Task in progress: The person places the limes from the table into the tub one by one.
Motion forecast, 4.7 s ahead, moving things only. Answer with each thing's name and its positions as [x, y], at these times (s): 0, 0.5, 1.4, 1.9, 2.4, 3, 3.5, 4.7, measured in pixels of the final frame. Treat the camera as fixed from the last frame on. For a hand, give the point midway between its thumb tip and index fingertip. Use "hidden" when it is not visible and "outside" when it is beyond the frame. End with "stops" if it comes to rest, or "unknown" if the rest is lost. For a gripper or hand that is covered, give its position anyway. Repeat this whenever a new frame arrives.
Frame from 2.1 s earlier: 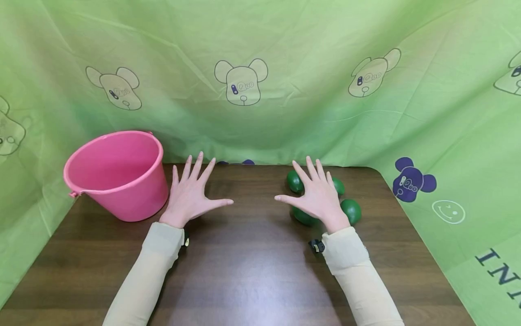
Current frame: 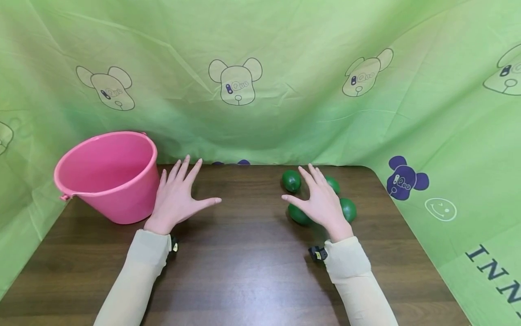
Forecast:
pink plastic bucket: [111, 177] [111, 177] [111, 177] [111, 177] [111, 177] [111, 174] [114, 170] [155, 170]
left hand: [224, 179] [222, 179] [195, 174] [165, 170] [154, 176] [148, 184] [151, 183] [184, 191]

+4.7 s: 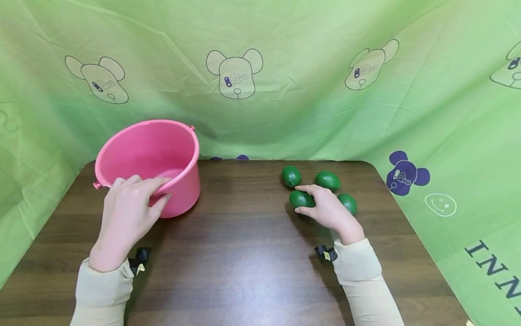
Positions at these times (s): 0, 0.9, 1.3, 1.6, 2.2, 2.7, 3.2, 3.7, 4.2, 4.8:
pink plastic bucket: [151, 168] [174, 171] [191, 175] [203, 180] [222, 191] [232, 200] [237, 208] [238, 216] stops
green lime: [302, 201] [305, 187] [306, 184] [306, 182] [307, 179] [309, 176] stops
left hand: [182, 189] [199, 199] [212, 206] [223, 211] [235, 227] [241, 236] [239, 247] [244, 267] [247, 257] [227, 218]
right hand: [310, 198] [312, 184] [313, 181] [313, 179] [315, 176] [318, 173] stops

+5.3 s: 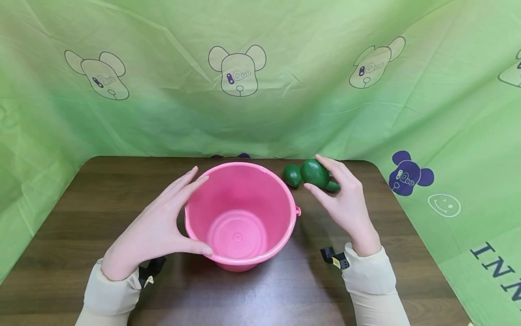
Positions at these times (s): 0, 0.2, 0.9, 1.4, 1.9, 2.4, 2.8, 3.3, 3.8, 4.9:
green lime: [314, 174] [315, 174] [313, 175] [311, 175] [308, 178] [299, 185] [296, 188] [291, 192] [283, 197] [269, 209]
right hand: [325, 172] [325, 172] [324, 174] [322, 176] [320, 178] [310, 184] [308, 188] [302, 192] [294, 198] [279, 212]

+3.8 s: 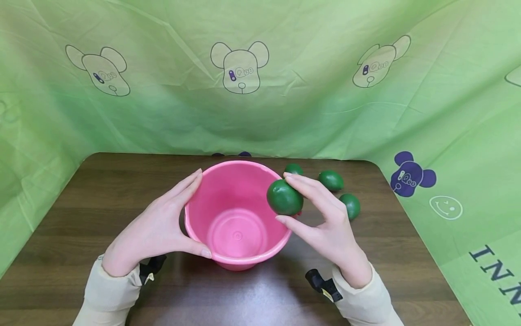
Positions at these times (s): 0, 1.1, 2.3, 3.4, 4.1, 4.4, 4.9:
green lime: [285, 197] [271, 208] [259, 218] [248, 233] stops
right hand: [296, 198] [280, 212] [277, 213] [282, 208] [291, 199] [295, 197] [304, 190]

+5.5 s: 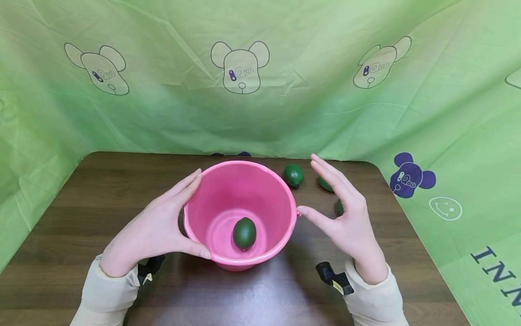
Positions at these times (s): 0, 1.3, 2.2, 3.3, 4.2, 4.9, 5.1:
right hand: [319, 185] [347, 168] [349, 168] [369, 170] [364, 189] [354, 199] [354, 199]

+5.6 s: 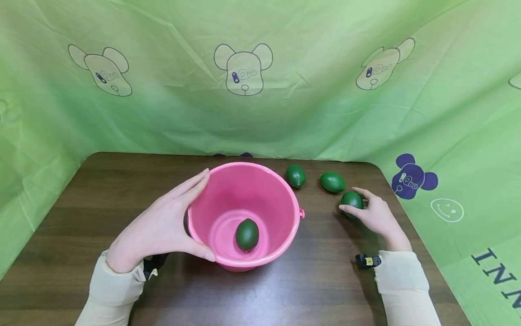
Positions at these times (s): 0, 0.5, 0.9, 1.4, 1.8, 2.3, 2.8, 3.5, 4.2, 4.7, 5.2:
green lime: [352, 204] [353, 201] [353, 199] [351, 196] [349, 194] [345, 189] [339, 184] [332, 179] [327, 176] stops
right hand: [360, 196] [362, 194] [362, 192] [360, 189] [358, 187] [354, 182] [347, 177] [340, 173] [336, 171] stops

